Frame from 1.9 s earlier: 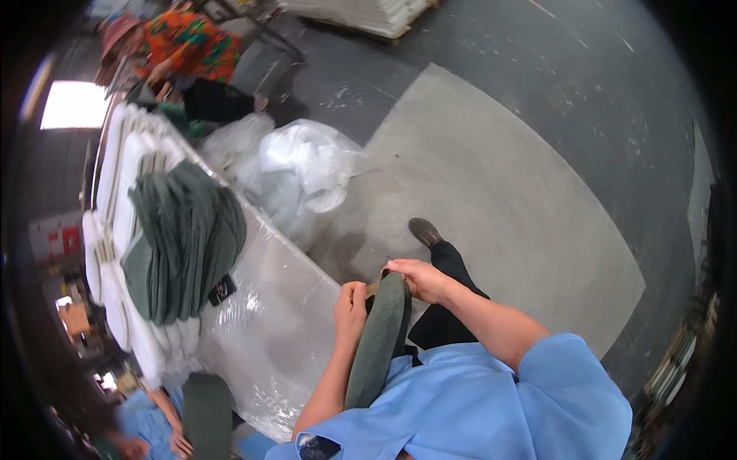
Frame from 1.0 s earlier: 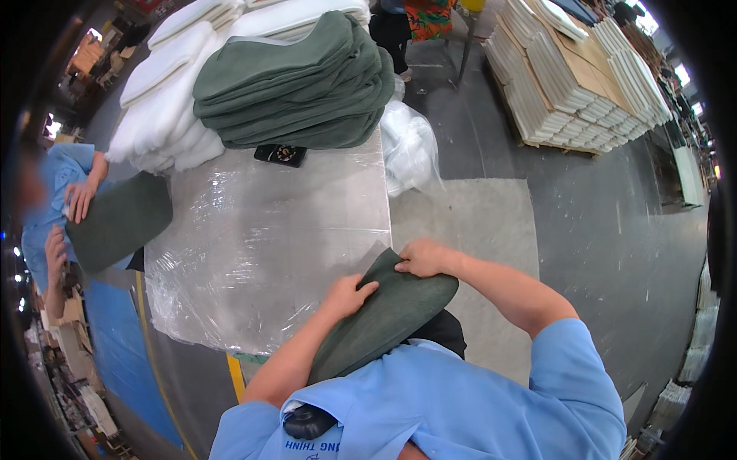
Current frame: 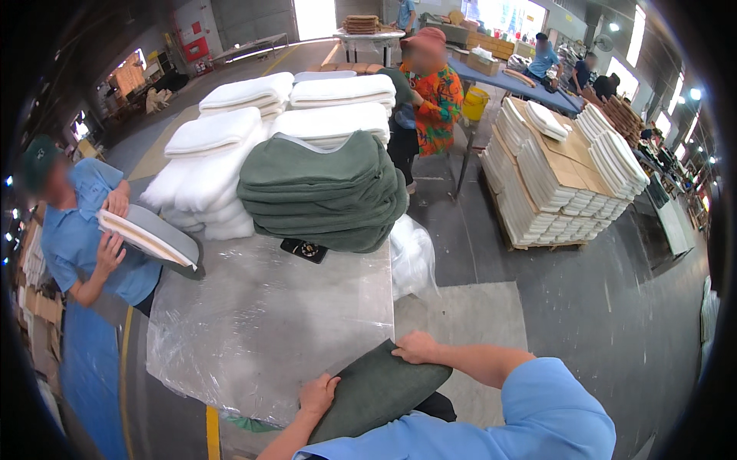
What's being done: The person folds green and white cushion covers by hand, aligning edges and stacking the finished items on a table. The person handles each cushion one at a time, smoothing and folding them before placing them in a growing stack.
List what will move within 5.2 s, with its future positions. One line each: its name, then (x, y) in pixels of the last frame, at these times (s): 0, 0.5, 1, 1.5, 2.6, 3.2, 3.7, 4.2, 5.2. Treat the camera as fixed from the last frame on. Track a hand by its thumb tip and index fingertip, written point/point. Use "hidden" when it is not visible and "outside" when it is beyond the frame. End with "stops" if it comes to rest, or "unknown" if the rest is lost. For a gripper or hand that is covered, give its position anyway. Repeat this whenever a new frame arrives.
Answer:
green-covered cushion with white padding: (375, 390) (360, 395) (356, 348) (335, 360) (380, 389) (376, 403) (380, 409) (383, 415) (374, 393)
left hand: (339, 378)/(331, 382) (302, 416)/(306, 417) (267, 349)/(279, 332) (301, 315)/(337, 307) (414, 371)/(400, 383) (418, 368)/(402, 371) (420, 374)/(403, 376) (425, 373)/(410, 375) (293, 404)/(282, 402)
right hand: (392, 354)/(399, 350) (392, 412)/(364, 395) (411, 378)/(416, 355) (370, 419)/(380, 395) (410, 400)/(403, 402) (429, 370)/(419, 377) (425, 377)/(422, 382) (421, 382)/(415, 386) (425, 379)/(429, 374)

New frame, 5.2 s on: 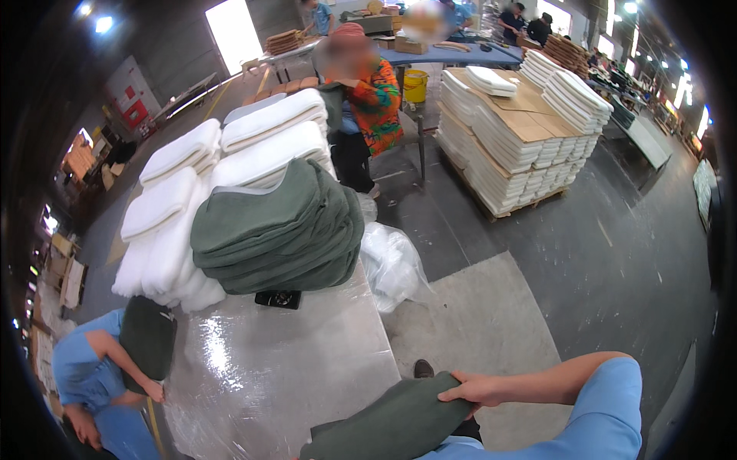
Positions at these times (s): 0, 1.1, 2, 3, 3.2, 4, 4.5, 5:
green-covered cushion with white padding: (391, 422) (402, 423) (389, 442) (389, 434) (388, 432) (377, 426) (389, 421) (343, 371)
left hand: (316, 452)/(307, 450) (325, 455)/outside (379, 449)/(361, 434) (362, 404)/(354, 406) (356, 401)/(351, 406) outside/(312, 452) (330, 456)/(317, 454) (316, 444)/(291, 433)
right hand: (438, 398)/(443, 387) (415, 385)/(434, 381) (395, 423)/(388, 408) (369, 393)/(378, 394) (364, 392)/(369, 389) (421, 401)/(433, 368) (417, 375)/(427, 351) (402, 357)/(398, 342)

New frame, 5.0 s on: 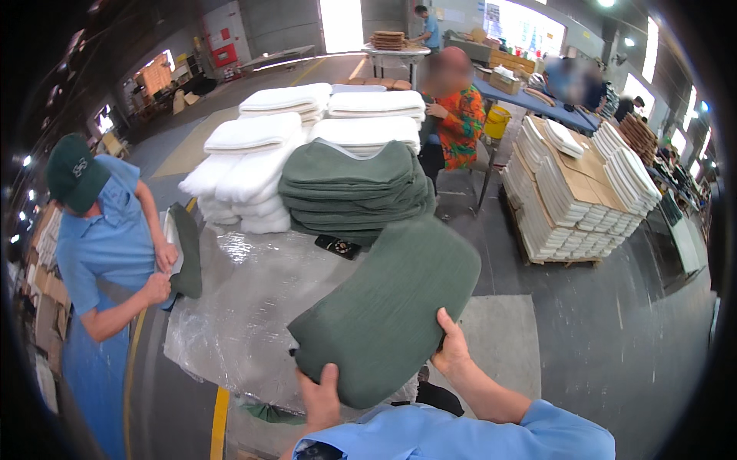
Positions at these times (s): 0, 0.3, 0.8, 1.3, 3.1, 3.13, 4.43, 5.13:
green-covered cushion with white padding: (386, 310) (401, 285) (368, 395) (383, 394) (393, 402) (391, 401) (396, 397) (385, 384)
left hand: (334, 369)/(310, 356) (349, 394)/(347, 376) (334, 378)/(342, 383) (362, 384)/(355, 383) (343, 400)/(338, 410) (342, 399)/(336, 407) (336, 428)/(330, 432) (337, 408)/(324, 406)
right hand: (439, 313)/(433, 308) (444, 308)/(442, 287) (413, 388)/(381, 380) (409, 411)/(381, 408) (382, 360)/(381, 356) (380, 359)/(379, 354) (411, 352)/(428, 349) (440, 375)/(425, 343)

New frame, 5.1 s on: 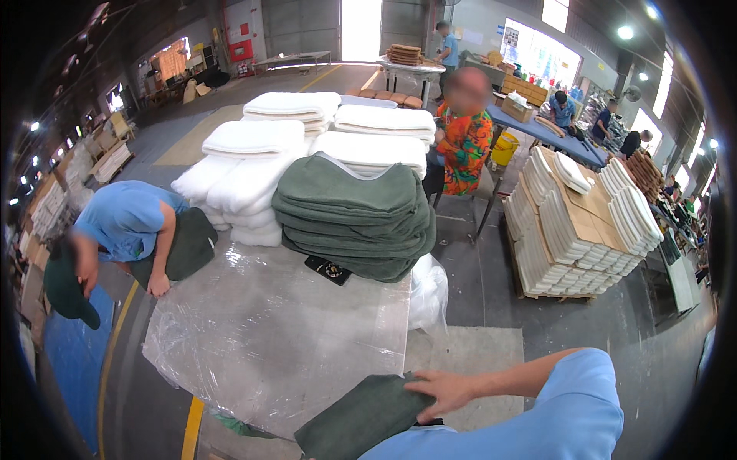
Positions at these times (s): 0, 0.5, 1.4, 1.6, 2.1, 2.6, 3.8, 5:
green-covered cushion with white padding: (363, 417) (361, 416) (367, 410) (369, 410) (370, 411) (364, 410) (348, 415) (371, 414)
left hand: (312, 436)/(299, 431) (319, 431)/(303, 424) (320, 424)/(302, 415) (318, 424)/(301, 414) (321, 427)/(301, 416) (325, 436)/(302, 421) (342, 456)/(325, 439) (285, 432)/(292, 436)
right hand: (420, 416)/(408, 381) (417, 417)/(386, 405) (402, 386)/(417, 390) (399, 385)/(416, 391) (394, 382)/(408, 385) (386, 370)/(393, 381) (397, 416)/(386, 395) (397, 383)/(411, 395)

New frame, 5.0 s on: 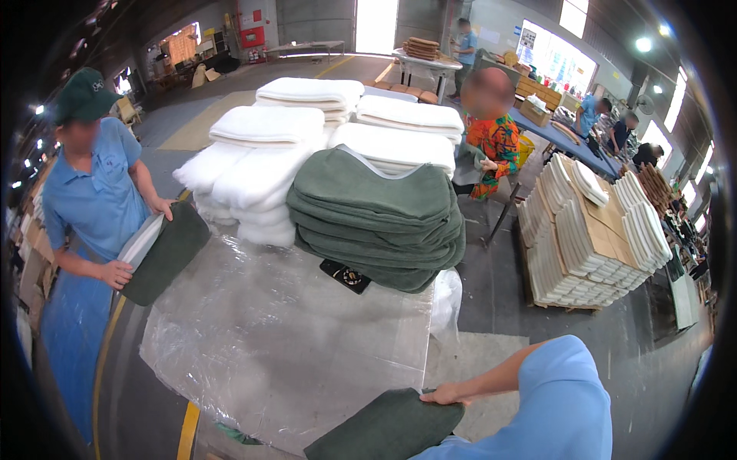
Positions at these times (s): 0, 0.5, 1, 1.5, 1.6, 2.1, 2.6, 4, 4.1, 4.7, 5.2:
green-covered cushion with white padding: (386, 428) (381, 438) (377, 444) (375, 442) (375, 441) (351, 401) (360, 406) (373, 393) (374, 392) (354, 386) (368, 390)
left hand: (294, 444)/(300, 447) outside outside outside outside (249, 444)/(255, 424) (277, 452)/(273, 435) (373, 459)/(337, 436) (373, 458)/(339, 435) (370, 455)/(335, 437) (383, 451)/(345, 422)
right hand: (415, 398)/(427, 408) (410, 386)/(412, 399) (452, 393)/(447, 383) (430, 391)/(431, 384) (429, 390)/(431, 384) (444, 307)/(419, 315) (433, 313)/(408, 324) (371, 310)/(368, 306) (376, 307)/(371, 306) (360, 291)/(355, 287) (346, 305)/(350, 301)

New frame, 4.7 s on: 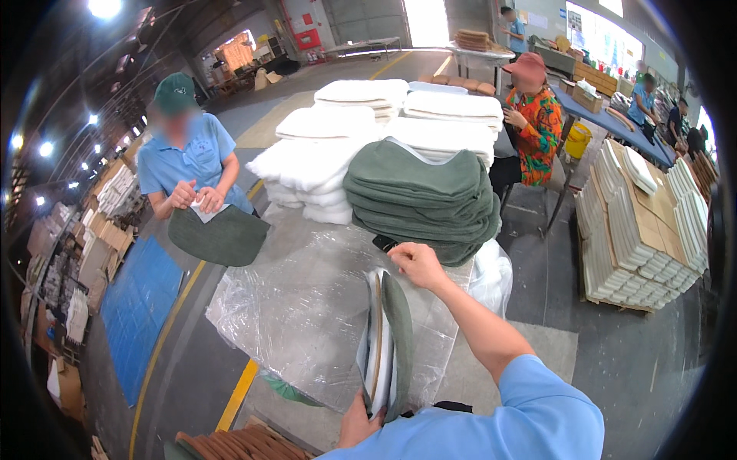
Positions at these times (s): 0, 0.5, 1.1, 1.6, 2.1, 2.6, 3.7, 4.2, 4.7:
green-covered cushion with white padding: (383, 343) (393, 345) (403, 350) (401, 354) (395, 361) (394, 355) (405, 351) (417, 345) (413, 342)
left hand: (384, 409)/(359, 390) (397, 408)/(369, 374) (366, 367)/(367, 355) (369, 360)/(376, 352) (317, 384)/(320, 381) (266, 373)/(264, 374) (402, 293)/(386, 267) (397, 275)/(398, 274) (390, 261)/(390, 266)
right hand: (393, 256)/(390, 254) (383, 270)/(387, 267) (365, 349)/(361, 343) (379, 366)/(363, 361) (366, 374)/(355, 355) (372, 367)/(371, 355) (384, 326)/(380, 326) (411, 270)/(404, 256) (398, 273)/(396, 270)

